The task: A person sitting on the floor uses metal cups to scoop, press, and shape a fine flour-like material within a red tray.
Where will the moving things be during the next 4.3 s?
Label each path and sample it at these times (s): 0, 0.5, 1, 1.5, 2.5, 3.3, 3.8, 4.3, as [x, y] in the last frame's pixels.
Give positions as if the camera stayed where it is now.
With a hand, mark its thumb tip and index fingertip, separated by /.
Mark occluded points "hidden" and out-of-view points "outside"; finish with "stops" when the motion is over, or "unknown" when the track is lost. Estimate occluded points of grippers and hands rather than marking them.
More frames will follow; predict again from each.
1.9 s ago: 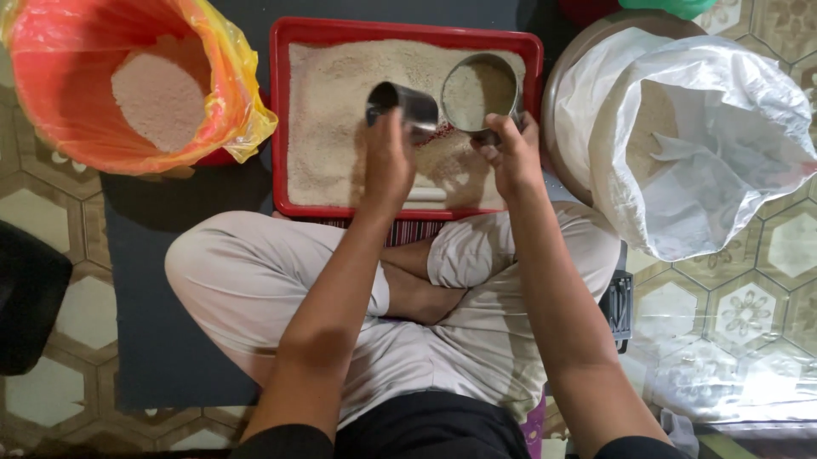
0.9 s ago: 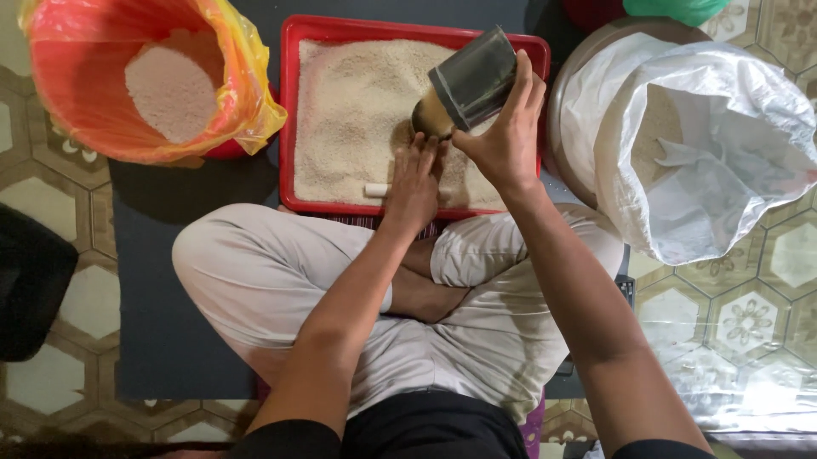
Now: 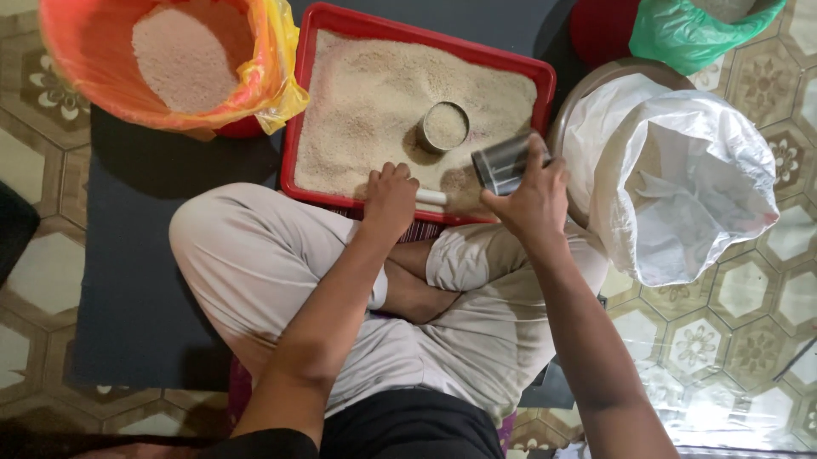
large steel cup: [508, 163] [468, 178] [445, 170] [501, 128] [493, 167] [494, 162] [489, 161] [486, 161]
short white tube: [411, 194] [395, 177] [366, 132] [374, 127] [443, 84] [460, 102] [417, 185] [414, 193]
left hand: [410, 192]/[415, 190] [377, 179]/[378, 170] [367, 165]/[357, 145] [385, 157]/[372, 141] [416, 102]/[421, 81] [427, 108]/[442, 93] [402, 184]/[411, 158] [445, 147]/[418, 91]
right hand: [481, 196]/[535, 139] [431, 193]/[492, 166] [416, 186]/[474, 170] [461, 163]/[543, 121] [468, 187]/[524, 151] [470, 179]/[521, 150] [466, 175]/[518, 148] [462, 176]/[516, 148]

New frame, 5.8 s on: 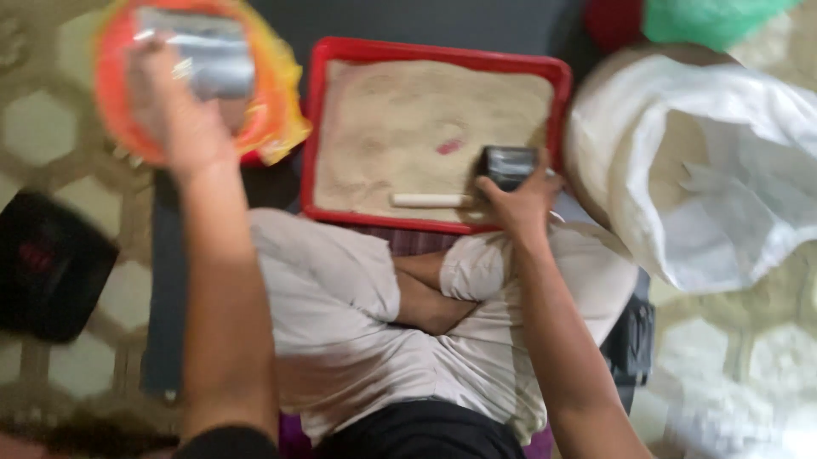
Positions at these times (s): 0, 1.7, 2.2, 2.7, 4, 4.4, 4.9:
small steel cup: [194, 54] [380, 154] stops
large steel cup: [509, 167] [468, 166] stops
black plastic device: [634, 339] [615, 313] [604, 312] [558, 413] hidden hidden hidden
right hand: [481, 184]/[537, 155] [603, 321]/[614, 309] [579, 321]/[617, 320] [538, 419]/[566, 430] [777, 311]/[766, 315] [453, 259]/[464, 244] [399, 260]/[421, 251]

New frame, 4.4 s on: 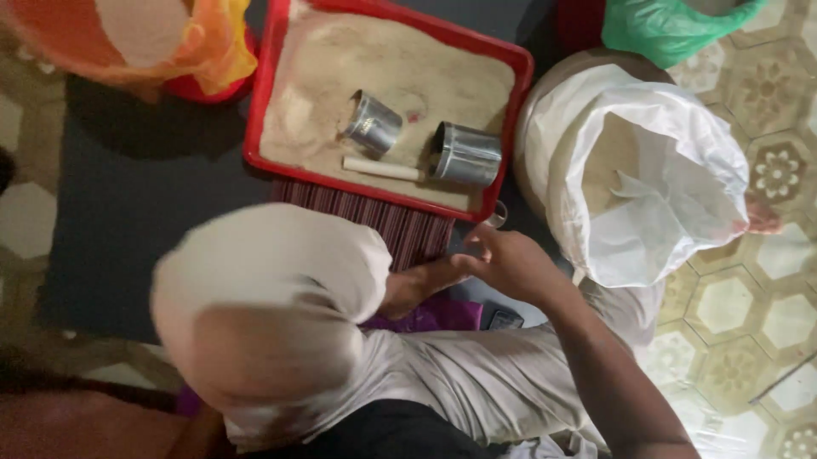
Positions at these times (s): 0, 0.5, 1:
left hand: [234, 342]/[219, 366] [178, 302]/[178, 305] [345, 207]/[344, 199]
right hand: [460, 261]/[471, 244] [386, 240]/[409, 233] [399, 238]/[413, 241]

